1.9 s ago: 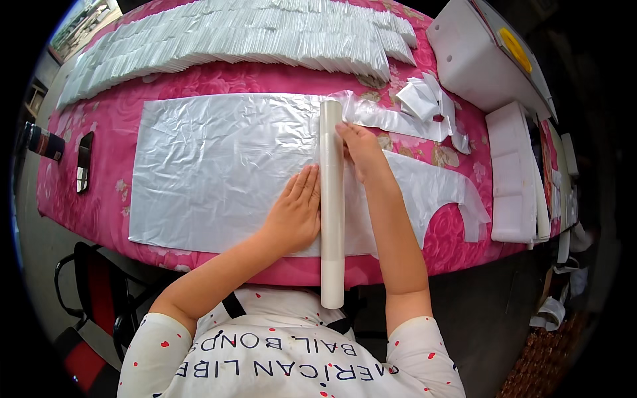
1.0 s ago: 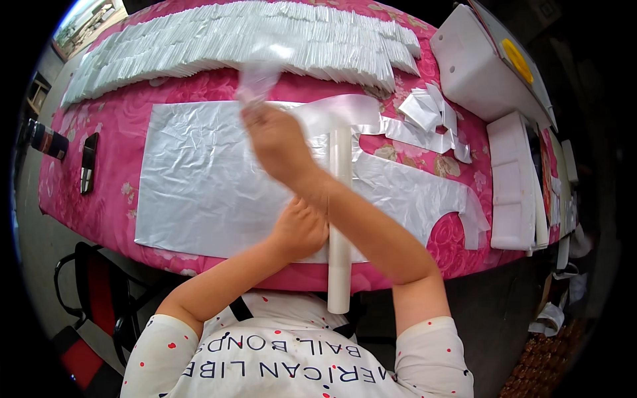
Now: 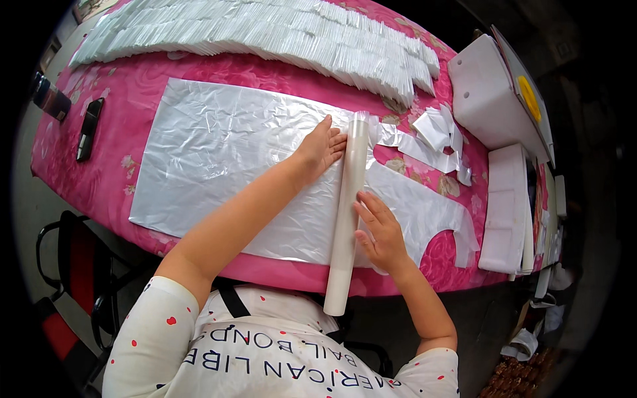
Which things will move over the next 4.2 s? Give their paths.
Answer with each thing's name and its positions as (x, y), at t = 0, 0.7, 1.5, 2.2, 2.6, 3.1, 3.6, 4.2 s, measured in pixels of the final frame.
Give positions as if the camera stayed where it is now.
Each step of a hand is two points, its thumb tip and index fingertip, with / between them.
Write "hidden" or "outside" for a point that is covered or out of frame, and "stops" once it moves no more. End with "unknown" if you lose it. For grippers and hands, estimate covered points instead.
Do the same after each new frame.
white plastic pipe: (347, 211) (225, 191) (165, 183) (248, 199) (259, 204) (250, 221) (239, 237) (246, 273)
thin white plastic apron: (274, 159) (220, 177) (166, 163) (257, 169) (267, 176) (261, 203) (255, 212) (372, 185)
left hand: (328, 116)/(339, 132) (125, 204)/(147, 199) (172, 276)/(166, 239) (240, 291)/(248, 278) (241, 283)/(262, 274) (216, 270)/(235, 278) (207, 285)/(228, 292) (203, 314)/(214, 304)
right hand: (356, 231)/(358, 204) (244, 195)/(232, 175) (158, 150)/(184, 120) (244, 164)/(250, 142) (252, 170)/(257, 155) (272, 169)/(278, 161) (300, 154)/(300, 158) (423, 143)/(420, 146)

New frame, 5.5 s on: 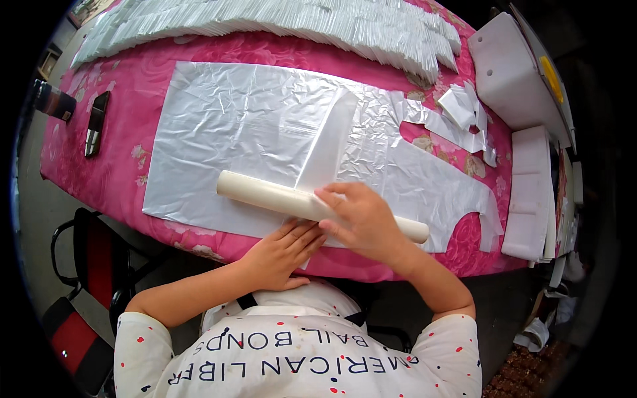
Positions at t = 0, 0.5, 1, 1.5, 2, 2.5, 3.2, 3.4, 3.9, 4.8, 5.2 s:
white plastic pipe: (320, 207) (398, 154) (326, 138) (331, 116) stops
thin white plastic apron: (320, 169) (317, 182) (311, 188) (311, 195) (311, 205) (315, 166) (317, 166) (317, 166) (307, 203) (309, 176) (313, 177)
left hand: (310, 281)/(320, 235) (298, 275)/(325, 242) (306, 271)/(328, 252) (287, 277)/(308, 265) (291, 245)/(304, 209) (297, 220)/(295, 177) (305, 216)/(309, 176) (300, 200)/(309, 173) (282, 232)/(305, 212) (308, 203)/(306, 159) (331, 219)/(305, 157)
right hand: (328, 221)/(318, 191) (403, 173)/(407, 146) (334, 151)/(324, 126) (330, 230)/(302, 201) (328, 227)/(315, 211) (323, 186)/(328, 196) (324, 199)/(315, 170) (334, 187)/(320, 165) (324, 222)/(311, 214) (317, 176)/(323, 190) (316, 178)/(325, 191)

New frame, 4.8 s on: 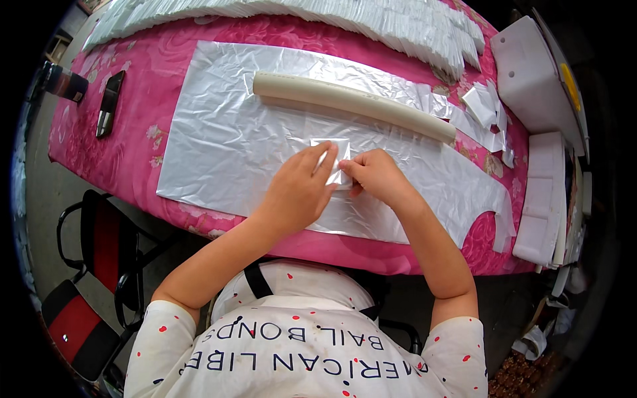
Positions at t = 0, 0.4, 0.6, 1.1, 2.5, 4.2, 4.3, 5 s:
thin white plastic apron: (333, 164) (337, 165) (335, 164) (324, 164) (474, 107) hidden hidden hidden
bunch of folded white plastic aprons: (482, 104) (482, 104) (482, 104) hidden (479, 106) (492, 106) (491, 106) (465, 143)
left hand: (332, 191)/(333, 146) (352, 208)/(331, 144) (353, 210)/(331, 145) (292, 230)/(296, 207) (471, 128)/(454, 119) (478, 98)/(465, 104) (478, 97)/(465, 104) (446, 180)/(433, 122)
right hand: (341, 164)/(346, 179) (340, 167)/(348, 180) (342, 181)/(354, 183) (303, 167)/(310, 131) (489, 125)/(497, 130) (473, 109)/(484, 106) (472, 109)/(485, 105) (442, 165)/(444, 142)

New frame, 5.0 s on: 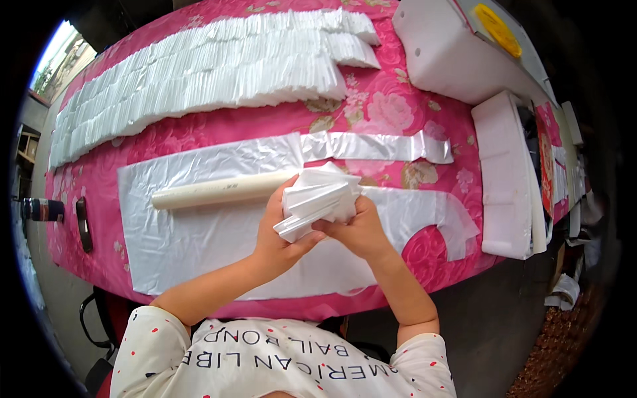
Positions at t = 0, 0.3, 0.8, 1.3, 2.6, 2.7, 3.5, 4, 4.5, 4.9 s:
bunch of folded white plastic aprons: (318, 201) (277, 250) (256, 267) (259, 266) (277, 246) (280, 252) (319, 215) (401, 8) (373, 30) (366, 27)
left hand: (322, 237)/(296, 181) (296, 266)/(262, 220) (290, 286)/(252, 234) (285, 265)/(260, 229) (277, 261)/(266, 241) (285, 266)/(274, 245) (288, 291)/(290, 261) (289, 287)/(303, 265) (284, 285)/(301, 266) (282, 285)/(302, 266)
right hand: (314, 224)/(320, 192) (288, 261)/(289, 220) (269, 266)/(273, 226) (281, 271)/(261, 236) (297, 246)/(305, 240) (299, 248)/(300, 244) (340, 216)/(350, 215) (407, 23)/(413, 25) (380, 25)/(395, 34) (379, 48)/(377, 35)

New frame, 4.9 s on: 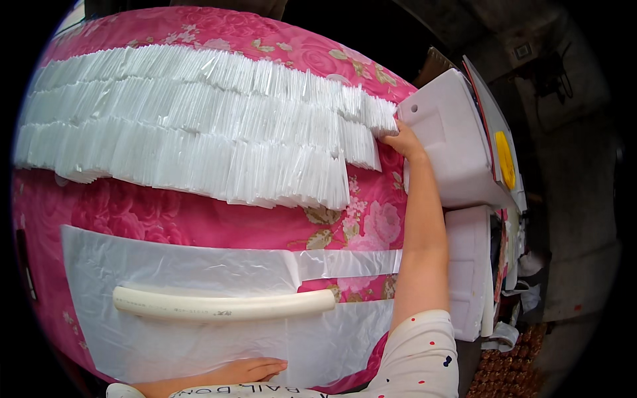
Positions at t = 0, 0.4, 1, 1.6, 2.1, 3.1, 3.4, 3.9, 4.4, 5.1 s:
white plastic pipe: (224, 307) (224, 307) (224, 307) (246, 346) (283, 358) (285, 369) (285, 369) (285, 369) (279, 360) (288, 358)
thin white plastic apron: (214, 328) (214, 328) (214, 328) (214, 328) (225, 307) (219, 350) (216, 360) (226, 340) (212, 308) (218, 338)
left hand: (266, 382)/(286, 367) (272, 377)/(287, 363) (267, 368)/(284, 364) (262, 373)/(253, 346) (289, 384)/(292, 357) (241, 381)/(241, 376) (254, 386)/(245, 382) (239, 366)/(238, 365) (164, 337)/(161, 336) (267, 358)/(270, 336)
right hand: (380, 138)/(381, 120) (395, 144)/(403, 124) (309, 270)/(318, 237) (295, 349)/(295, 329) (413, 300)/(416, 292) outside/(259, 392) (263, 396)/(268, 390) (446, 321)/(445, 317) outside/(289, 397) outside

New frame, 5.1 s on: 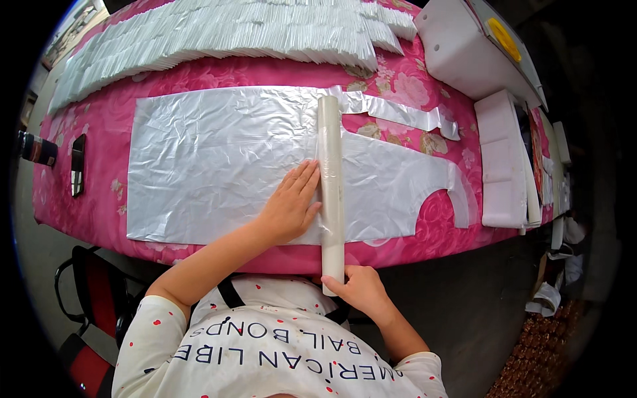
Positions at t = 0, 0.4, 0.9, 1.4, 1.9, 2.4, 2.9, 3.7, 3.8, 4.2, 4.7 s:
white plastic pipe: (331, 193) (327, 191) (328, 190) (328, 190) (328, 190) (332, 191) (215, 186) (149, 188) (146, 193) (187, 185) (240, 212)
thin white plastic apron: (267, 164) (269, 161) (269, 162) (266, 148) (248, 149) (250, 150) (203, 165) (148, 166) (147, 166) (186, 154) (248, 189)
left hand: (311, 204)/(316, 169) (311, 204)/(312, 169) (313, 207)/(315, 170) (315, 204)/(313, 169) (308, 185)/(308, 151) (292, 96)/(309, 109) (130, 185)/(155, 179) (164, 266)/(157, 244) (142, 273)/(168, 249) (181, 279)/(211, 256) (219, 265)/(226, 269)
right hand: (324, 279)/(336, 281) (327, 142)/(326, 153) (452, 106)/(446, 96) (182, 136)/(185, 117) (198, 211)/(190, 172) (340, 206)/(336, 173) (203, 225)/(187, 199) (137, 164)/(152, 128) (131, 160)/(146, 136) (165, 149)/(180, 131) (267, 142)/(277, 131)

